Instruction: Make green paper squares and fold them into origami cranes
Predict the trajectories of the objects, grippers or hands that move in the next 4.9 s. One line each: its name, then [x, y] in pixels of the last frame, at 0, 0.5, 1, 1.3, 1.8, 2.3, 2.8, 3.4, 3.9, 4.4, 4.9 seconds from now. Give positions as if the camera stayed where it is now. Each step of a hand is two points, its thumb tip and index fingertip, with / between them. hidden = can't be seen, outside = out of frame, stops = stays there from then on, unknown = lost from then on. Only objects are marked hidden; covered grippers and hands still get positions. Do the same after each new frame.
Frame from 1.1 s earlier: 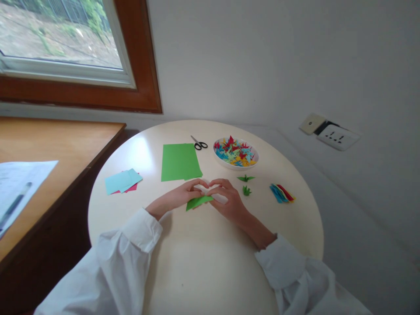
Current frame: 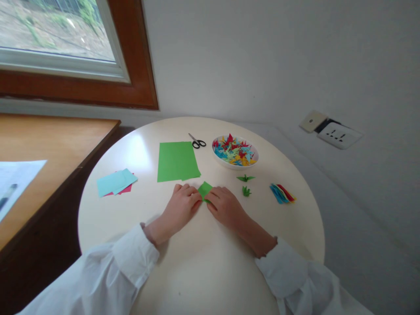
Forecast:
left hand: [202, 200]/[200, 204] [193, 201]/[193, 207] [194, 209]/[200, 207] [196, 214]/[203, 205] [195, 216]/[201, 201] [195, 216]/[199, 200] [195, 217]/[198, 201] [195, 217]/[198, 201] [194, 216]/[198, 201] [195, 215]/[198, 201] [196, 213]/[198, 206]
right hand: [208, 199]/[206, 203] [208, 199]/[206, 205] [209, 194]/[209, 201] [208, 192]/[208, 198] [208, 191]/[208, 195] stops

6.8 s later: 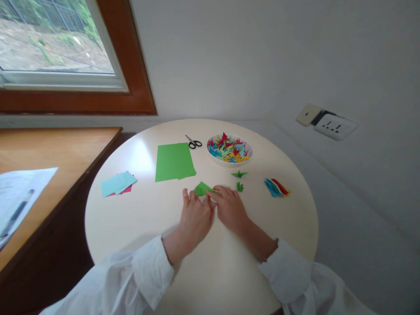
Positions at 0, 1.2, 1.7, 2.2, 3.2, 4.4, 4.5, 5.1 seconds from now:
small green paper piece: [203, 189] [201, 190] [205, 190] [200, 184] [164, 159] [183, 168] [187, 170] [194, 176]
black-handled scissors: [193, 143] [193, 143] [193, 143] [193, 143] [191, 142] [210, 170] [210, 171] [213, 175]
left hand: [211, 204]/[208, 197] [190, 195]/[188, 194] [189, 198]/[193, 199] [194, 187]/[189, 189] [160, 164]/[155, 164] [180, 168]/[176, 168] [184, 170]/[179, 170] [197, 182]/[193, 189]
right hand: [216, 201]/[206, 193] [218, 199]/[207, 192] [213, 194]/[211, 181] [209, 193]/[205, 183] [192, 145]/[196, 142] [198, 177]/[200, 182] [198, 178]/[202, 185] [198, 181]/[203, 185]

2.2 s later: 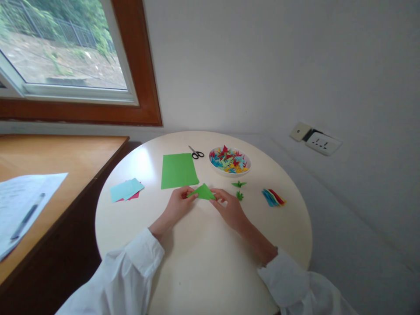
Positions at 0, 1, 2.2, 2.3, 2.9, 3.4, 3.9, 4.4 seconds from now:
small green paper piece: [204, 192] [170, 168] [189, 177] [192, 179] [199, 184] [182, 170] [188, 172] [189, 174]
black-handled scissors: [196, 153] [194, 152] [213, 179] [212, 180] [215, 183] [209, 192] [206, 197] [205, 196]
left hand: [199, 194]/[194, 196] [167, 172]/[162, 172] [187, 176]/[182, 176] [190, 178]/[185, 178] [202, 190]/[197, 196] [188, 174]/[185, 182] [191, 177]/[190, 185] [194, 179]/[191, 187]
right hand: [212, 200]/[208, 191] [195, 155]/[198, 152] [203, 185]/[203, 190] [203, 186]/[205, 193] [203, 189]/[207, 193] [203, 196]/[212, 206] [198, 204]/[207, 211] [198, 203]/[209, 210]

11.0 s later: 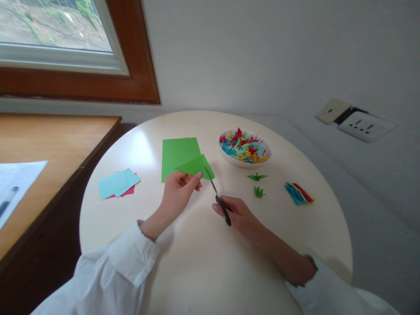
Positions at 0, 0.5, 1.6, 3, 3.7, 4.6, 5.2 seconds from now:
left hand: [203, 174]/[200, 187] [203, 174]/[199, 186] [208, 178]/[201, 190] [207, 179]/[202, 192] [208, 178]/[202, 192] stops

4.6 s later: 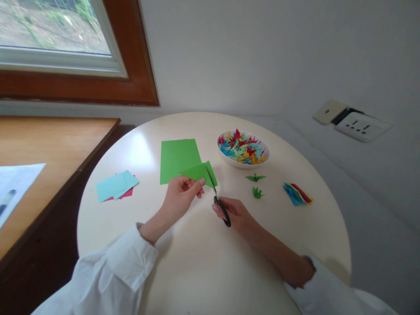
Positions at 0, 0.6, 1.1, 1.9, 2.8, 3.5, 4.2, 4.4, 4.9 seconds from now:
small green paper piece: [199, 173] [200, 174] [200, 174] [201, 175] [202, 175] [202, 177] [190, 169] [190, 169] [184, 166]
black-handled scissors: [217, 195] [217, 195] [217, 195] [217, 195] [217, 194] [218, 194] [211, 199] [213, 197] [220, 187]
narrow green paper strip: hidden hidden hidden hidden hidden hidden [201, 179] [203, 186] [190, 181]
left hand: [208, 180]/[201, 194] [209, 181]/[202, 195] [208, 180]/[202, 196] [209, 183]/[202, 197] [210, 182]/[203, 197] [212, 184]/[205, 199] [196, 172]/[202, 179] [197, 172]/[205, 172] [192, 168]/[189, 170]
right hand: [208, 205]/[223, 214] [210, 204]/[223, 215] [209, 205]/[223, 215] [209, 204]/[222, 214] [209, 205]/[222, 214] [210, 202]/[222, 214] [212, 203]/[217, 216] [214, 200]/[217, 210] [220, 195]/[222, 211]

